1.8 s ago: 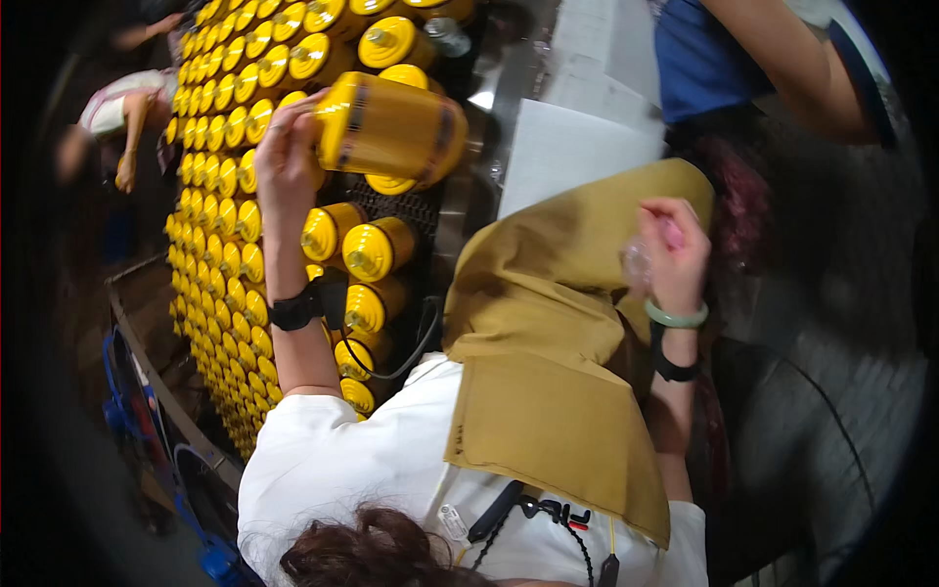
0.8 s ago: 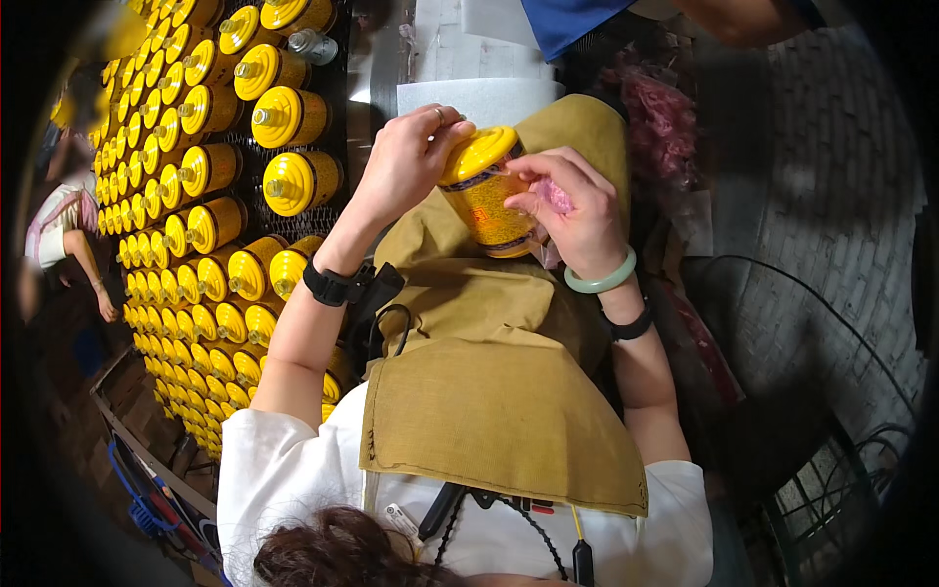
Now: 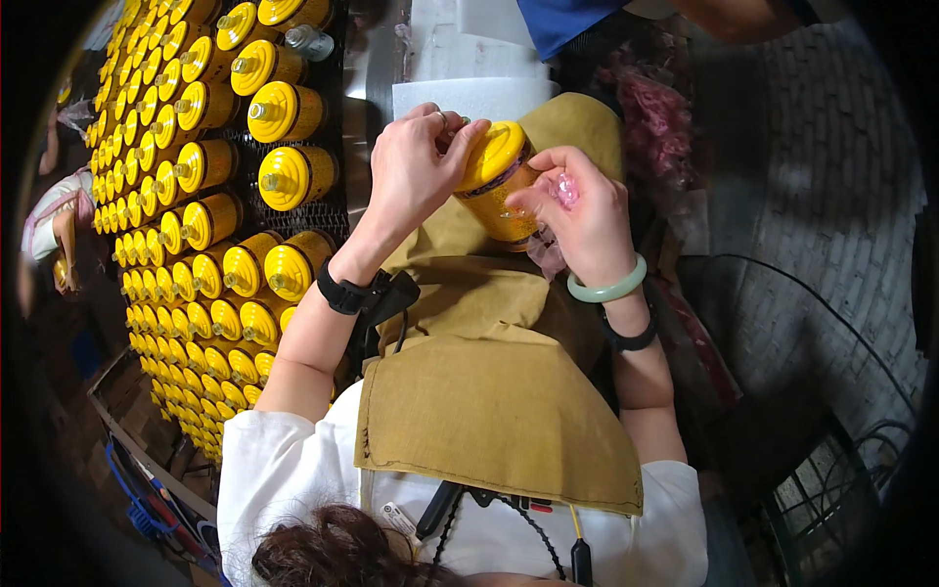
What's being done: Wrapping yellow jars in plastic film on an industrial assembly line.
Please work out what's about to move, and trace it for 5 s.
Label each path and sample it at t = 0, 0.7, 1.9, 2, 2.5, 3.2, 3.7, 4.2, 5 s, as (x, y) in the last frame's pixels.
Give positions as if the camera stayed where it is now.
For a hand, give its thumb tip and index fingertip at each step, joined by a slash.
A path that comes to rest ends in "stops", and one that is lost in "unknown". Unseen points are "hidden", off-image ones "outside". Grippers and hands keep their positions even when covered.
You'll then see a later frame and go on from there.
yellow lidded jar: (499, 183) (493, 171) (474, 186) (457, 179) (418, 160) (243, 166) stops
yellow lidded jar: (296, 264) (296, 264) (296, 264) (296, 264) (296, 264) (296, 264) (294, 265) (333, 249) (473, 232)
crumpled pink plastic film: (558, 203) (519, 259) (642, 216) (627, 209) (562, 228) (552, 222) (552, 223) (572, 225) (528, 256)
left hand: (480, 128)/(460, 131) (440, 119)/(444, 131) (415, 142)/(407, 170) (397, 136)/(401, 167) (340, 163)/(363, 166) (225, 167)/(222, 169) (282, 273)/(268, 274) (294, 230)/(303, 212) (448, 169)/(469, 160)
right hand: (521, 184)/(536, 178) (504, 253)/(506, 247) (659, 198)/(681, 178) (641, 192)/(658, 146) (566, 199)/(566, 199) (557, 215)/(539, 184) (552, 211)/(535, 186) (549, 198)/(551, 185) (513, 223)/(517, 205)

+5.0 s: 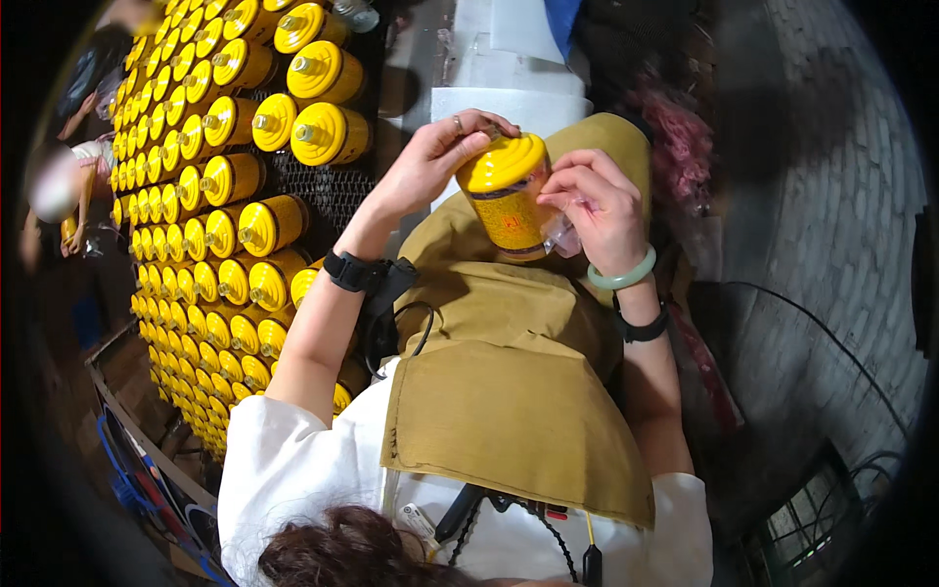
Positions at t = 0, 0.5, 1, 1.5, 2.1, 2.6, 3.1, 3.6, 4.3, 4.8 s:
yellow lidded jar: (512, 195) (521, 179) (517, 147) (431, 169) (325, 207) stops
yellow lidded jar: (307, 286) (307, 286) (307, 286) (307, 286) (307, 286) (319, 292) (400, 255) (532, 231) (534, 214) (532, 175)
crumpled pink plastic film: (562, 229) (575, 230) (590, 221) (646, 218) (585, 206) (590, 207) (581, 228) (576, 229) (581, 255) (572, 299)
left hand: (489, 137)/(510, 132) (479, 124)/(491, 126) (429, 102)/(449, 111) (369, 157)/(375, 152) (309, 216)/(298, 213) (313, 299)/(303, 300) (348, 219)/(356, 212) (485, 161)/(495, 166) (481, 144)/(493, 147) (451, 120)/(466, 126)
right hand: (549, 196)/(556, 176) (574, 176)/(566, 175) (585, 197)/(582, 160) (673, 195)/(635, 176) (584, 206)/(565, 181) (573, 187)/(578, 175) (558, 207)/(556, 187) (546, 218)/(558, 190) (566, 218)/(572, 213) (556, 258)/(544, 243)

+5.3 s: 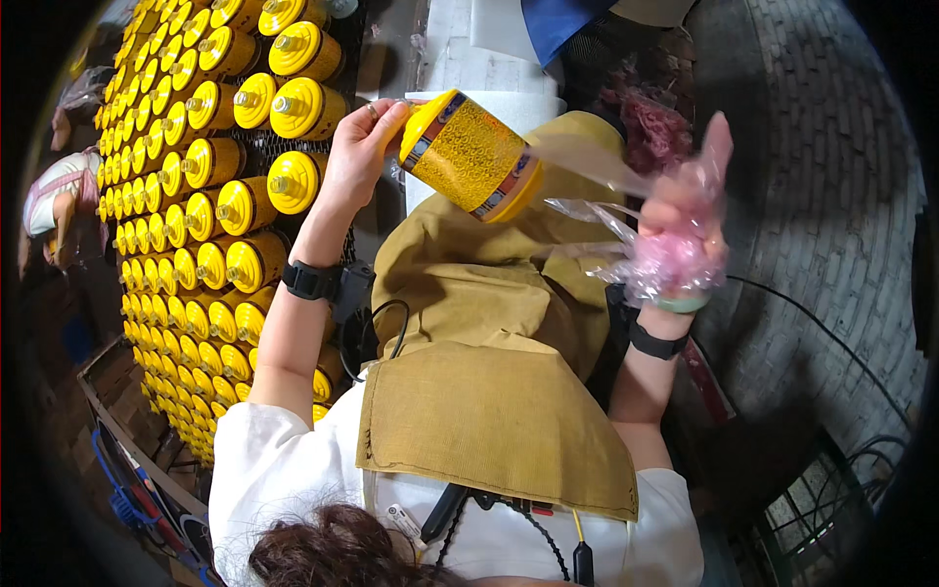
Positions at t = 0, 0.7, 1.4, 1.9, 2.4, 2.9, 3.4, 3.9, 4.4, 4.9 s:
yellow lidded jar: (469, 156) (457, 146) (470, 196) (467, 203) (463, 217) (449, 230) (440, 249) (355, 199) (361, 233) (362, 239)
crumpled pink plastic film: (668, 252) (748, 242) (545, 225) (553, 238) (550, 243) (550, 224) (546, 250) (572, 258) (499, 235) (488, 240)
left hand: (400, 105)/(418, 109) (381, 115)/(398, 121) (408, 147)/(429, 143) (404, 154)/(425, 152) (397, 168)/(424, 164) (369, 163)/(389, 163) (371, 175)/(391, 176) (356, 191)/(376, 171) (359, 187)/(382, 167) (353, 212)/(375, 193)
right hand: (721, 224)/(719, 129) (788, 237)/(780, 224) (513, 238)/(524, 195) (538, 226)/(541, 217) (553, 208)/(557, 207) (568, 174)/(558, 171) (532, 218)/(511, 211) (572, 211)/(556, 204) (458, 236)/(462, 199) (446, 245)/(444, 238)

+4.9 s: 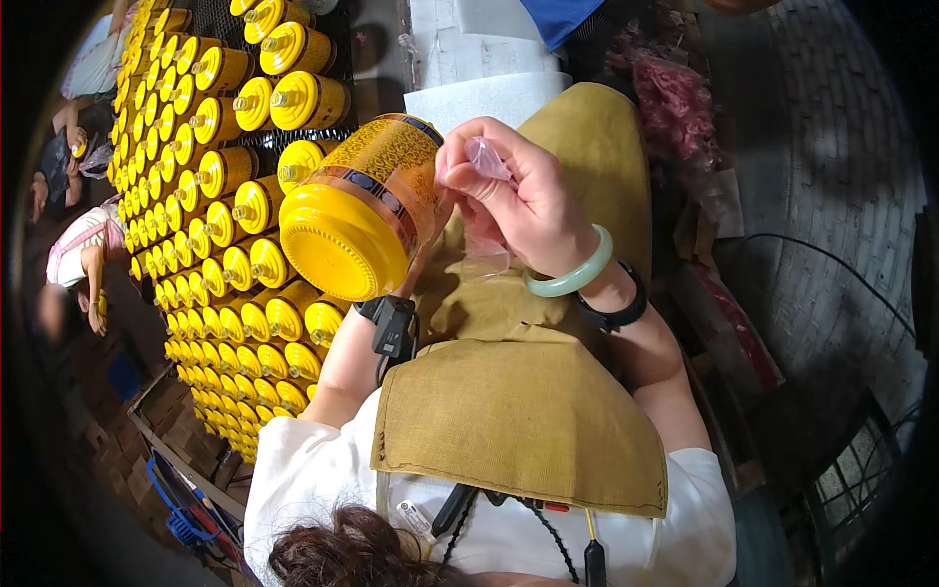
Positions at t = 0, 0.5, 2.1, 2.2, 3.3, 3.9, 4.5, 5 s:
yellow lidded jar: (367, 205) (373, 220) (321, 232) (323, 229) (320, 241) stops
yellow lidded jar: (260, 204) (260, 204) (260, 204) (260, 204) (260, 204) (219, 219) (492, 239) (492, 232)
crumpled pink plastic film: (487, 173) (486, 210) (582, 225) (595, 226) hidden hidden hidden hidden
left hand: (363, 189)/(381, 165) (362, 179)/(380, 157) (298, 237)/(298, 234) (299, 235)/(297, 233) (255, 254)/(242, 259) (179, 242)/(180, 228) (443, 184)/(466, 176) (444, 179)/(463, 173)
right hand: (442, 185)/(440, 179) (451, 217)/(459, 203) (574, 248)/(581, 230) (583, 238)/(591, 224) (650, 146)/(652, 128) (641, 174)/(639, 156) (502, 238)/(506, 202) (521, 224)/(530, 218)

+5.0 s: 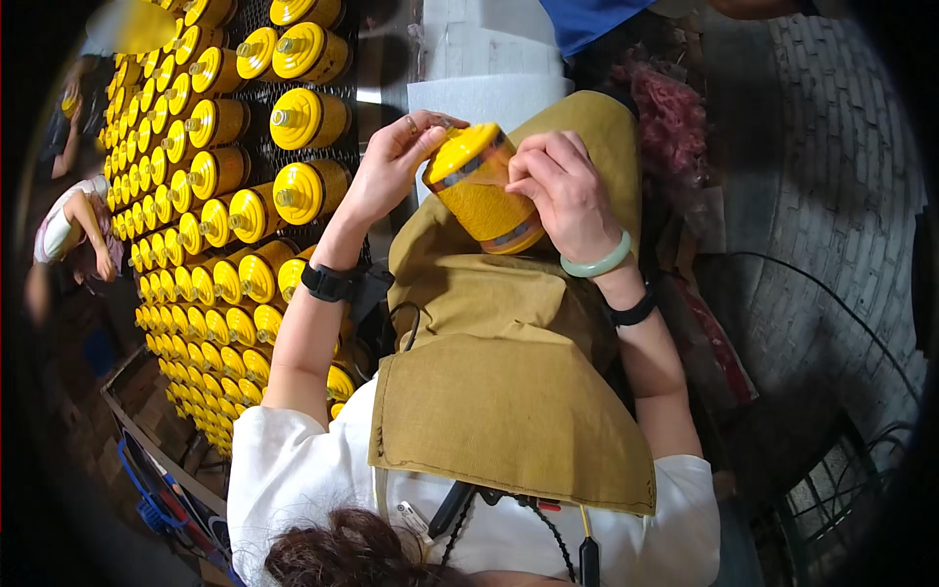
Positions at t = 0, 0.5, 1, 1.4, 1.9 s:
yellow lidded jar: (486, 188) (481, 159) (368, 122) (227, 123) (258, 211)
clear pinkish plastic film strip: (502, 170) (576, 173) (646, 181) (602, 191) (608, 207)
left hand: (443, 132)/(461, 130) (389, 108)/(413, 108) (277, 133)/(292, 122) (198, 136)/(197, 134) (246, 206)/(234, 206)
right hand: (517, 178)/(527, 172) (548, 180)/(542, 154) (669, 167)/(651, 140) (598, 192)/(589, 179) (610, 195)/(597, 193)

